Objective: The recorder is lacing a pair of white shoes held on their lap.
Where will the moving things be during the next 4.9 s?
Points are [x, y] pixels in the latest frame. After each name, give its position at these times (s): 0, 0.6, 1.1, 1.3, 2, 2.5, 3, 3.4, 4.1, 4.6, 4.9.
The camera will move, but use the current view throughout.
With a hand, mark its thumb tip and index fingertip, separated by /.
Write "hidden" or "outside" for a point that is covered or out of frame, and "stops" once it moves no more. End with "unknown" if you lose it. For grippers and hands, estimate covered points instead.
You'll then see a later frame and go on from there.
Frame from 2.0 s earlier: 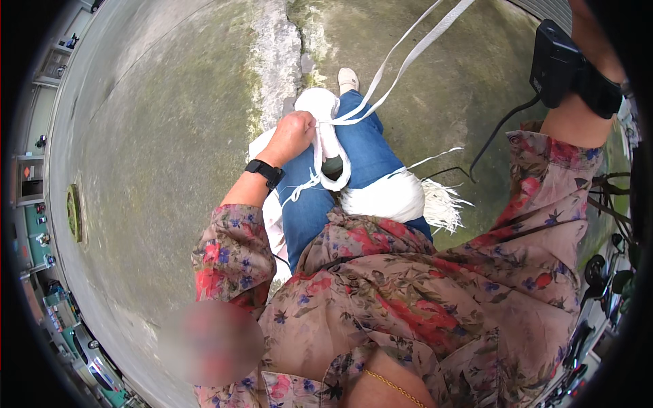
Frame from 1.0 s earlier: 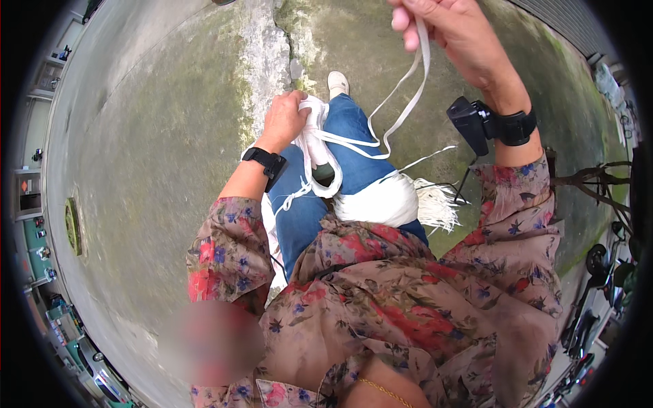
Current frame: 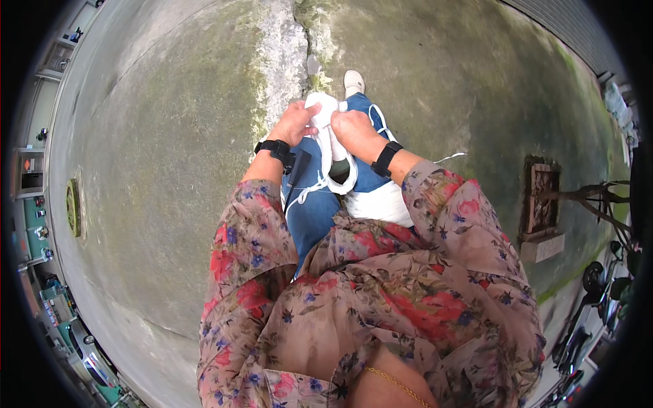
flat white shoelace: [375, 112] [376, 139] [386, 84] [382, 71] [458, 18] [335, 131] [341, 131] [339, 129] [329, 129] [335, 125] [335, 126]
left hand: [320, 104]/[321, 107] [318, 102]/[314, 107] [318, 108]/[311, 113] [315, 107]/[305, 112] [354, 119]/[357, 114] [136, 189]/[140, 190] [315, 140]/[319, 149] [307, 144]/[308, 144] [301, 133]/[300, 129] [314, 140]/[312, 139] [312, 136]/[311, 137]
right hand: [340, 127]/[340, 127] [359, 46]/[355, 64] unknown

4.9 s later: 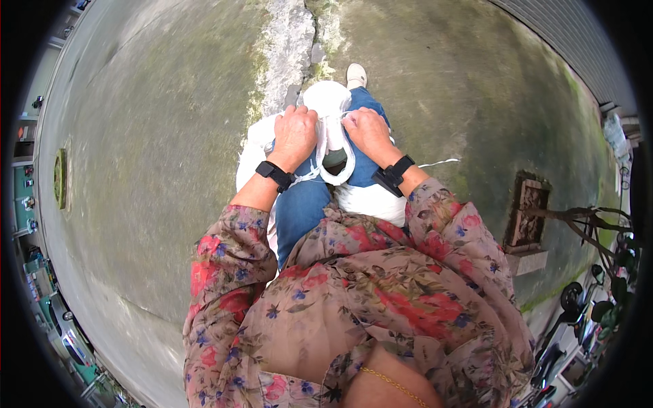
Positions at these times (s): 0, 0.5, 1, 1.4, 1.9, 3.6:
flat white shoelace: [336, 116] [340, 117] [345, 112] [362, 114] [357, 111] [397, 112]
left hand: [310, 123]/[310, 124] [318, 123]/[315, 125] [312, 126]/[312, 119] [329, 118]/[329, 114] [329, 104]/[321, 100] [335, 91]/[333, 91]
right hand: [346, 122]/[351, 125] [342, 129]/[347, 129] [343, 127]/[344, 121] [338, 130]/[347, 123] [338, 131]/[336, 123] unknown

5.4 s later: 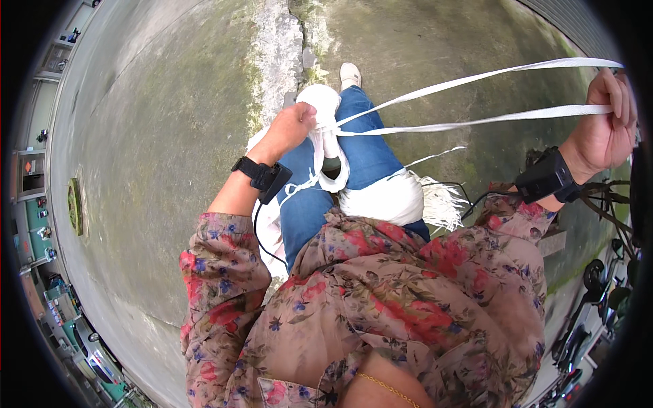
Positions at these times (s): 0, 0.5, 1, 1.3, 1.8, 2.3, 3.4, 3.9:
flat white shoelace: [383, 117] [386, 115] [354, 96] [330, 129] [331, 128] [327, 128] [332, 127] [339, 121]
left hand: [315, 120]/[317, 115] [338, 127]/[340, 127] [266, 68]/[278, 74] [136, 144]/[138, 148] [304, 135]/[309, 140] [303, 143]/[305, 146] [324, 142]/[314, 143] [319, 130]/[317, 124]

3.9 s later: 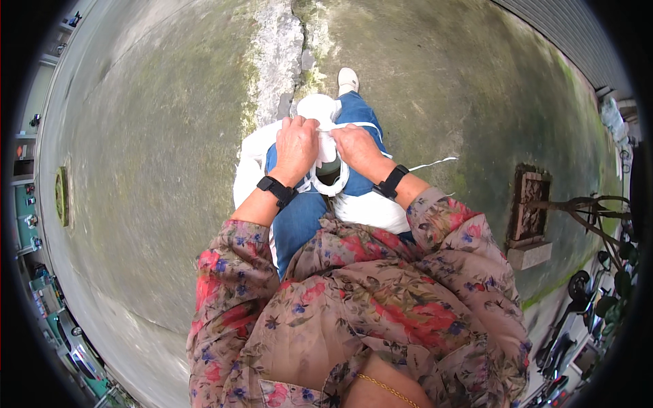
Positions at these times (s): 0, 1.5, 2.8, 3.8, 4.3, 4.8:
flat white shoelace: [336, 126] [395, 131] [366, 138] [393, 142] [325, 142] [335, 144]
left hand: [315, 135]/[313, 128] [349, 124]/[347, 124] [287, 134]/[287, 131] [339, 146]/[338, 146] [125, 70]/[137, 69] [252, 139]/[262, 140]

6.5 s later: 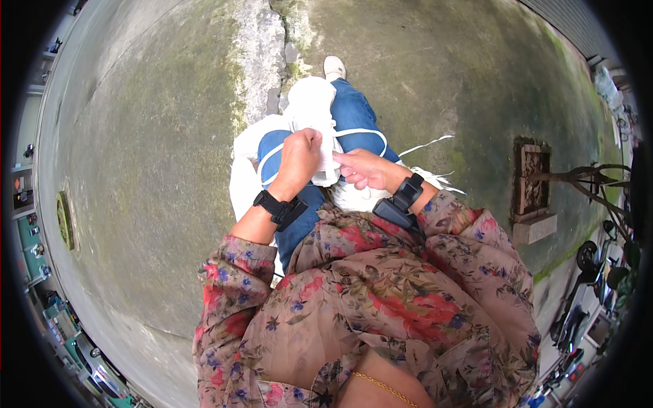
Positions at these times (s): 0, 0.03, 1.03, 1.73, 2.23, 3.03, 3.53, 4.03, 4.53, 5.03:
flat white shoelace: [340, 133] [340, 132] [341, 129] [331, 137] [329, 137] [317, 136] [317, 134] [317, 140] [327, 141] [334, 133]
left hand: [318, 141]/[316, 138] [319, 141]/[316, 137] [325, 155]/[318, 134] [321, 172]/[326, 161] [322, 172]/[327, 161] [298, 138]/[292, 120] [306, 141]/[300, 119] [157, 194]/[153, 186] [245, 161]/[241, 146] [291, 154]/[292, 150]
right hand: [333, 153]/[340, 167] [332, 153]/[340, 167] [355, 122]/[355, 137] [334, 141]/[333, 141] [334, 141]/[330, 135] [329, 142]/[317, 137] [323, 141]/[315, 134] [437, 141]/[438, 133] [357, 135]/[353, 113] [365, 122]/[361, 113]

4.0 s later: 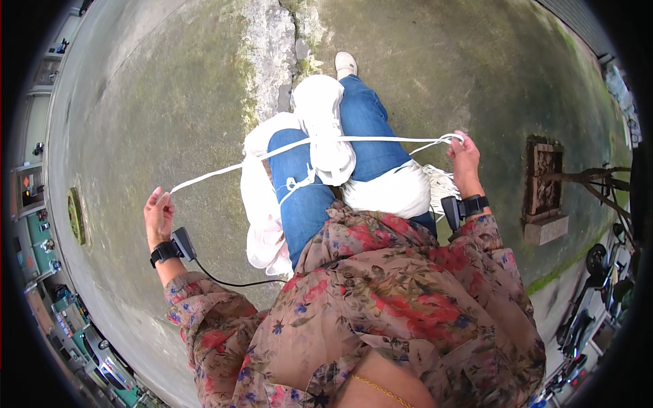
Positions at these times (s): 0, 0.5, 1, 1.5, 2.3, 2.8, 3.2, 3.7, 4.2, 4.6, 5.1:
flat white shoelace: [326, 139] [337, 139] [343, 132] [346, 132] [331, 137] stops
left hand: [169, 192]/[164, 184] [256, 159]/[251, 144] [301, 152]/[302, 148] [302, 158]/[301, 153] [241, 135]/[249, 129] [298, 157]/[302, 147] [260, 137]/[267, 135] [239, 142]/[243, 142] [312, 142]/[311, 143] [313, 143]/[314, 144] [316, 146]/[314, 151]
right hand: [447, 139]/[449, 131] [366, 134]/[362, 111] [374, 120]/[370, 111] [398, 89]/[389, 77] [365, 141]/[368, 140] [358, 136]/[364, 143] [355, 135]/[361, 141] [350, 135]/[355, 137] [352, 142]/[358, 132] [355, 140]/[358, 138] [353, 144]/[359, 142]

